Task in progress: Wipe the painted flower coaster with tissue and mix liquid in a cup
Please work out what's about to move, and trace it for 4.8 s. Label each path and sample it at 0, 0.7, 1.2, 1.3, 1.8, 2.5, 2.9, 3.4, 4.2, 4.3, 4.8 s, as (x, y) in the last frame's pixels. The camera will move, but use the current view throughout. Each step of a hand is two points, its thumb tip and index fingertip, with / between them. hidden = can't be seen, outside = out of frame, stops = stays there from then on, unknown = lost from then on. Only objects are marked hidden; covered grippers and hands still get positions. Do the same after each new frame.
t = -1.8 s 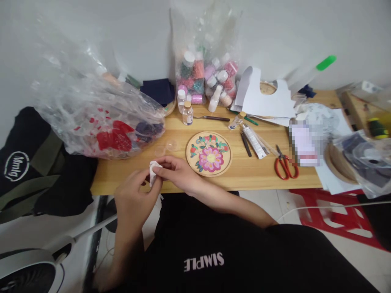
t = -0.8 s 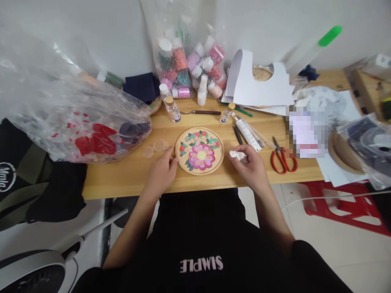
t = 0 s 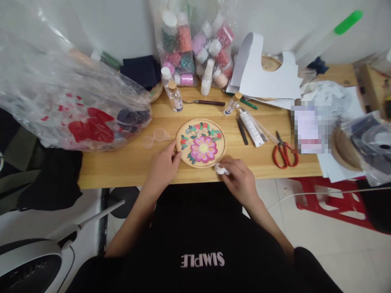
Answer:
crumpled white tissue: (222, 170) (217, 176) (214, 174) (214, 175) (212, 174) (211, 174) (220, 177) (222, 175) (251, 158) (253, 153) (250, 152)
left hand: (179, 154)/(178, 143) (189, 169)/(186, 174) (194, 172)/(195, 170) (195, 171)/(194, 169) (196, 170)/(193, 167) (196, 169)/(193, 168) (197, 170)/(192, 167) (197, 170)/(192, 168) (194, 167)/(184, 154) (196, 168)/(182, 146) (195, 169)/(183, 138)
right hand: (221, 170)/(217, 168) (219, 179)/(211, 173) (216, 176)/(209, 170) (216, 176)/(208, 170) (215, 175)/(208, 172) (212, 173)/(209, 172) (221, 178)/(215, 173) (223, 178)/(217, 171) (245, 160)/(242, 156) (251, 153)/(246, 150) (248, 152)/(244, 146)

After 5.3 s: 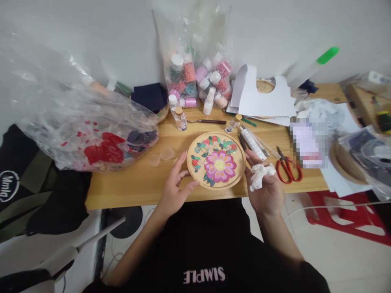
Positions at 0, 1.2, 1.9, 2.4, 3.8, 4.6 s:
round wooden coaster with painted flowers: (216, 160) (213, 168) (212, 173) (211, 175) (208, 173) (207, 172)
crumpled white tissue: (260, 175) (266, 186) (272, 179) (269, 177) (242, 173) (244, 183)
left hand: (199, 181)/(185, 153) (191, 182)/(181, 159) (186, 182)/(179, 162) (184, 183)/(178, 161) (181, 183)/(174, 162) (184, 185)/(174, 163)
right hand: (261, 173)/(252, 163) (267, 182)/(263, 176) (274, 178)/(273, 172) (260, 173)/(267, 176) (247, 177)/(239, 176) (245, 187)/(239, 185)

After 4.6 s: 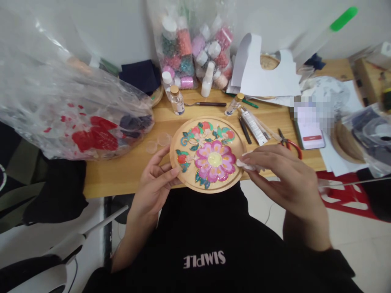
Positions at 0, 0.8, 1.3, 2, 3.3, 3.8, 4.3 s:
crumpled white tissue: (246, 164) (248, 170) (247, 170) (241, 180) (235, 179) (237, 195) (236, 194)
right hand: (247, 168)/(241, 165) (252, 172)/(248, 170) (252, 173)/(248, 170) (241, 182)/(236, 178) (238, 183)/(232, 184) (236, 195)/(233, 195) (235, 196)/(233, 195)

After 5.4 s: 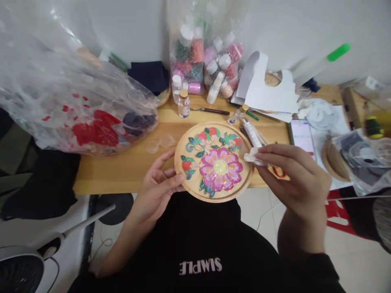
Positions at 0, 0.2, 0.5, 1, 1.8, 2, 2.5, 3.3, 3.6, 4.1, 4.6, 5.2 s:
crumpled white tissue: (254, 157) (251, 158) (250, 158) (249, 156) (245, 158) (245, 158) (245, 157) (245, 158) (247, 158) (263, 159) (276, 157) (266, 154)
right hand: (257, 161)/(256, 158) (254, 162)/(251, 162) (254, 163)/(248, 162) (249, 161)/(248, 162) (245, 160)/(241, 161) (245, 159)/(240, 159) (243, 156)/(240, 156) (242, 157)/(239, 157) (243, 157)/(240, 157) (256, 160)/(261, 158) (262, 157)/(266, 152) (259, 159)/(256, 154)

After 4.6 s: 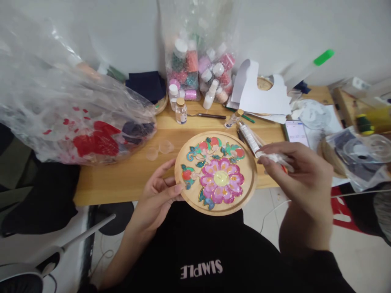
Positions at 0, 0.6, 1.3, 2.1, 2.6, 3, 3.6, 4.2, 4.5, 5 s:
round wooden coaster with painted flowers: (216, 173) (216, 173) (214, 172) (211, 165) (215, 152) (208, 150) (198, 150) (198, 156) stops
crumpled white tissue: (272, 159) (263, 157) (265, 158) (249, 168) (246, 174) (236, 179) (248, 169) (263, 161) (258, 161) (255, 163)
left hand: (187, 186)/(178, 161) (187, 185)/(178, 160) (186, 184)/(179, 160) (180, 156)/(178, 147) (167, 145)/(193, 149) (210, 181)/(202, 155) (202, 184)/(191, 156) (193, 187)/(186, 156) (195, 189)/(188, 157) (197, 191)/(192, 162)
right hand: (260, 160)/(263, 154) (257, 161)/(253, 157) (261, 156)/(257, 157) (244, 148)/(240, 160) (250, 154)/(240, 162) (243, 160)/(231, 168) (257, 160)/(244, 160) (249, 164)/(264, 150) (244, 163)/(254, 152) (240, 164)/(248, 155)

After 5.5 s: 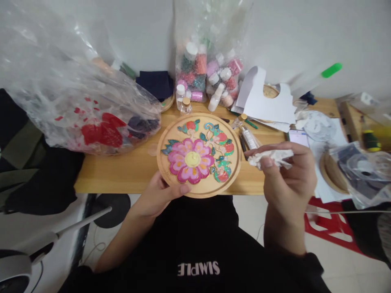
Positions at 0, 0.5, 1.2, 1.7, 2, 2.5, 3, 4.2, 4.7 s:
round wooden coaster with painted flowers: (199, 155) (199, 155) (200, 157) (200, 158) (201, 159) (202, 166) (201, 165) stops
crumpled white tissue: (269, 158) (264, 159) (255, 160) (250, 156) (253, 154) (292, 174) (267, 175) (265, 180) (263, 175)
left hand: (192, 187)/(188, 155) (191, 185)/(187, 154) (195, 190)/(191, 160) (197, 190)/(195, 167) (198, 192)/(193, 167) (190, 199)/(190, 165) (192, 196)/(190, 163) stops
right hand: (261, 158)/(272, 150) (256, 158)/(260, 156) (242, 161)/(250, 158) (233, 157)/(249, 157) (235, 156)/(250, 156) (269, 176)/(277, 174) (259, 174)/(260, 170) (254, 179)/(249, 173) (254, 176)/(250, 169)

